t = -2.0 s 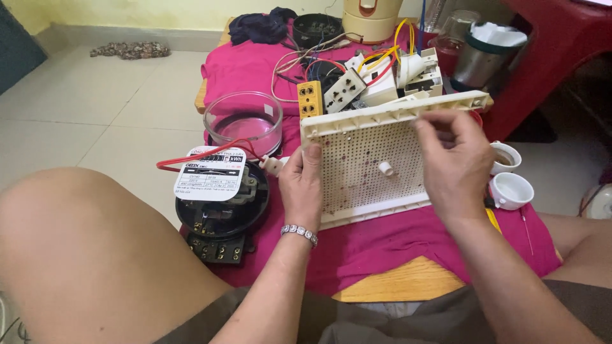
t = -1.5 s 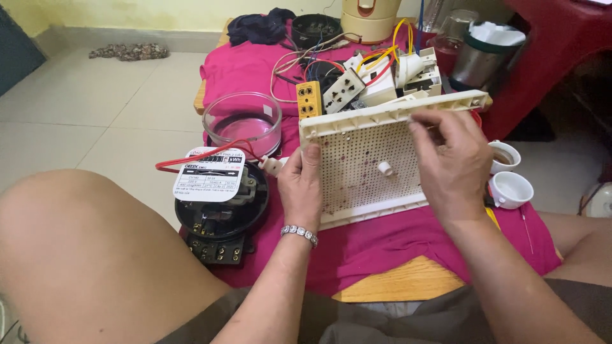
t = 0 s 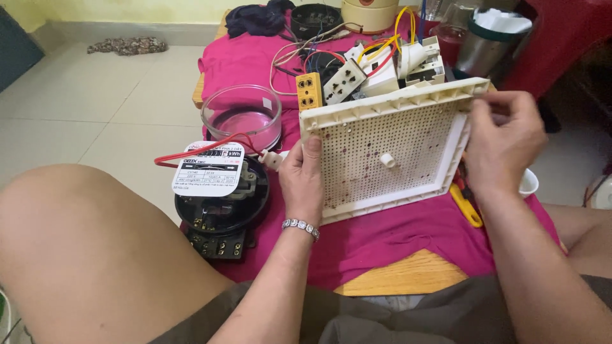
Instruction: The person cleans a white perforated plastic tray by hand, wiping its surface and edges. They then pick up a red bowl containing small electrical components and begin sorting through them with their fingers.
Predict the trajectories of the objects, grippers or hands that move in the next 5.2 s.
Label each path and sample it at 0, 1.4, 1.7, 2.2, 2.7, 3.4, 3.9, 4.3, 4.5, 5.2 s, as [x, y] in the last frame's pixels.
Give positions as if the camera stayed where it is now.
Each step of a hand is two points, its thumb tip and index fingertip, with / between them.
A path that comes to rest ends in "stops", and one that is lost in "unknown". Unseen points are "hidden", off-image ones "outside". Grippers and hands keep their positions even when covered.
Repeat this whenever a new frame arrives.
small grey wiping wad: [471, 100] [349, 137] [416, 118] [418, 117] [415, 130] [406, 188] [384, 197] hidden hidden hidden
left hand: [316, 141]/[324, 155] [315, 141]/[324, 143] [316, 142]/[324, 144] [316, 143]/[322, 139] [314, 146]/[322, 144] [315, 144]/[321, 141] [314, 143]/[319, 141] [314, 143]/[322, 144] stops
right hand: [480, 104]/[487, 100] [357, 144]/[355, 139] [422, 126]/[425, 123] [423, 126]/[425, 123] [417, 138]/[419, 134] [411, 193]/[410, 185] [393, 201]/[390, 197] [397, 203]/[392, 199] [377, 210]/[372, 203] [418, 194]/[413, 189]

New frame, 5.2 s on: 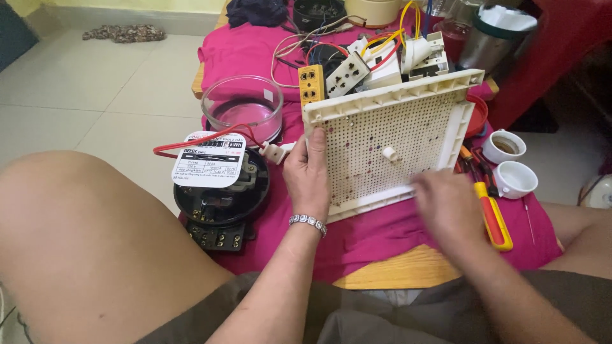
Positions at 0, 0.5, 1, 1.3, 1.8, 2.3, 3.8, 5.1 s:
white perforated plastic tray: [388, 146] [388, 145] [381, 142] [383, 142] [383, 142] [380, 142] [373, 144] [374, 143]
small grey wiping wad: hidden [354, 198] hidden hidden hidden hidden [439, 180] [319, 188]
left hand: [319, 135]/[327, 140] [319, 140]/[329, 147] [305, 153]/[322, 161] [307, 150]/[326, 162] [309, 150]/[326, 170] [305, 152]/[325, 169] [304, 154]/[310, 150] [296, 146]/[309, 152]
right hand: [421, 188]/[416, 183] [366, 208]/[358, 201] [347, 208]/[343, 204] [346, 208]/[343, 206] [340, 210]/[342, 210] [351, 208]/[348, 205] [444, 189]/[446, 186] [328, 199]/[324, 194]

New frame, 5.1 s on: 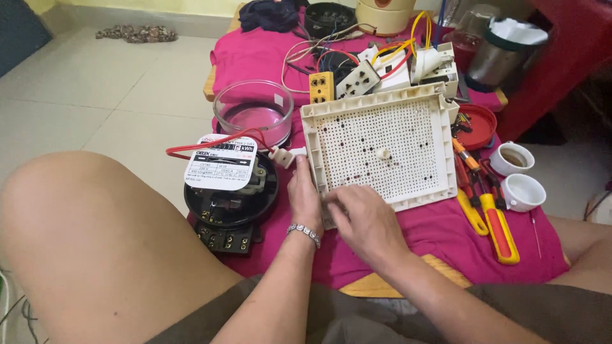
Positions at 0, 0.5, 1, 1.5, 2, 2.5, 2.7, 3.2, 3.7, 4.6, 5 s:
white perforated plastic tray: [381, 153] [379, 154] [380, 155] [385, 156] [393, 159] [389, 159] [390, 159] [388, 159] [384, 138] [367, 128] [381, 116]
small grey wiping wad: [325, 196] [323, 195] [341, 219] [374, 215] [378, 220] [451, 204] [413, 212] [421, 211] [455, 186] [424, 207] [405, 208]
left hand: [303, 153]/[315, 159] [310, 154]/[325, 164] [306, 162]/[322, 162] [336, 166]/[332, 168] [337, 170]/[327, 166] [332, 170]/[323, 163] [330, 171]/[322, 164] [331, 170]/[322, 164] [313, 145]/[315, 141] [375, 180]/[363, 180] [382, 187]/[364, 174]
right hand: [334, 207]/[330, 202] [332, 205]/[328, 201] [347, 223]/[345, 221] [388, 215]/[380, 211] [384, 228]/[381, 218] [452, 209]/[456, 201] [415, 219]/[414, 214] [426, 215]/[423, 211] [462, 191]/[461, 187] [431, 199]/[429, 190] [413, 209]/[407, 200]

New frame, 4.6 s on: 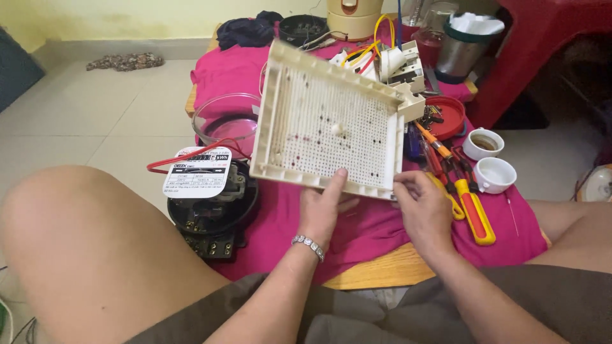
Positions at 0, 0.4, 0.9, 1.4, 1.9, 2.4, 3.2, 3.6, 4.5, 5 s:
white perforated plastic tray: [333, 126] [344, 114] [332, 115] [337, 114] [332, 115] [331, 115] [332, 115] [330, 117] [378, 166] [380, 169]
small grey wiping wad: [394, 196] [379, 199] [377, 197] [378, 197] [384, 170] [394, 171] [396, 141] [424, 145] hidden hidden
left hand: [343, 173]/[336, 176] [349, 180]/[335, 170] [340, 179]/[329, 169] [344, 182]/[332, 171] [337, 178]/[326, 166] [336, 178]/[325, 167] [338, 178]/[326, 167] [334, 170]/[330, 167] [317, 169]/[339, 134] [301, 158]/[305, 154]
right hand: [399, 187]/[398, 179] [385, 199]/[380, 191] [383, 202]/[378, 190] [384, 199]/[382, 192] [387, 178]/[384, 170] [396, 179]/[401, 173] [400, 148]/[401, 142] [433, 151]/[432, 148] [448, 174]/[418, 150] [435, 184]/[425, 149]

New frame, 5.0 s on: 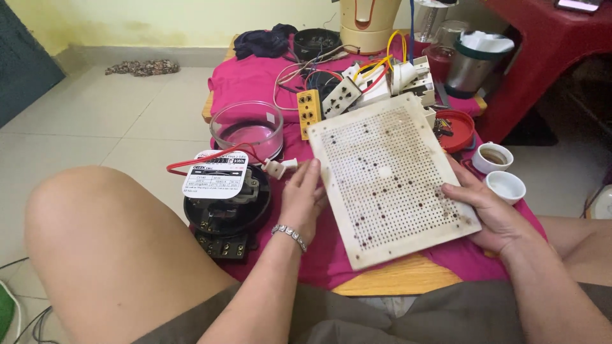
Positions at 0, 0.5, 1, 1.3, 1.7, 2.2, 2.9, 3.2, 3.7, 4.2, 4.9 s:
white perforated plastic tray: [390, 179] [353, 154] [388, 156] [400, 188] [386, 204] [387, 225] stops
red bowl of small components: [451, 130] [451, 130] [451, 130] [451, 130] [451, 130] [451, 130] [451, 130] [456, 117] [474, 121] [467, 144] [351, 163]
left hand: [314, 165]/[317, 162] [298, 162]/[313, 155] [281, 157]/[320, 151] [302, 146]/[316, 147] [321, 164]/[323, 167] [330, 176]/[316, 182] [340, 173]/[320, 168] [335, 166]/[328, 172] [331, 169]/[321, 177] [320, 175]/[312, 182] [327, 193]/[319, 190]
right hand: [445, 195]/[435, 161] [448, 179]/[427, 180] [464, 169]/[443, 160] [477, 170]/[454, 172] [456, 175]/[433, 182] [444, 184]/[428, 200] [459, 159]/[460, 171] [481, 129]/[493, 139] [507, 140]/[496, 150] [508, 155]/[498, 165] [379, 163]/[378, 167]

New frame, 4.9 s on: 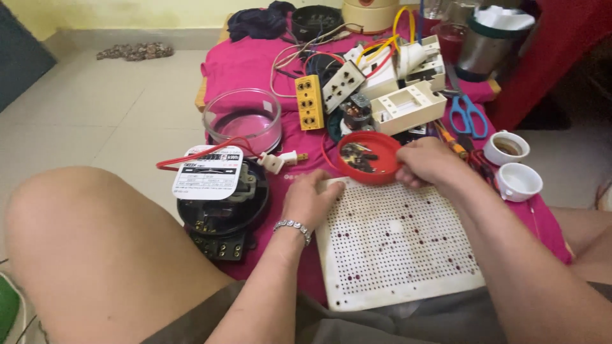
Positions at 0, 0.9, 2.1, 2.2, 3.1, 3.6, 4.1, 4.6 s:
red bowl of small components: [370, 157] [412, 158] [445, 197] stops
right hand: [399, 156]/[397, 160] [448, 162]/[437, 171] [455, 202]/[442, 195] [449, 206]/[429, 199] [451, 195]/[432, 188] [462, 189]/[444, 185] [471, 187]/[455, 181] [469, 190]/[446, 191]

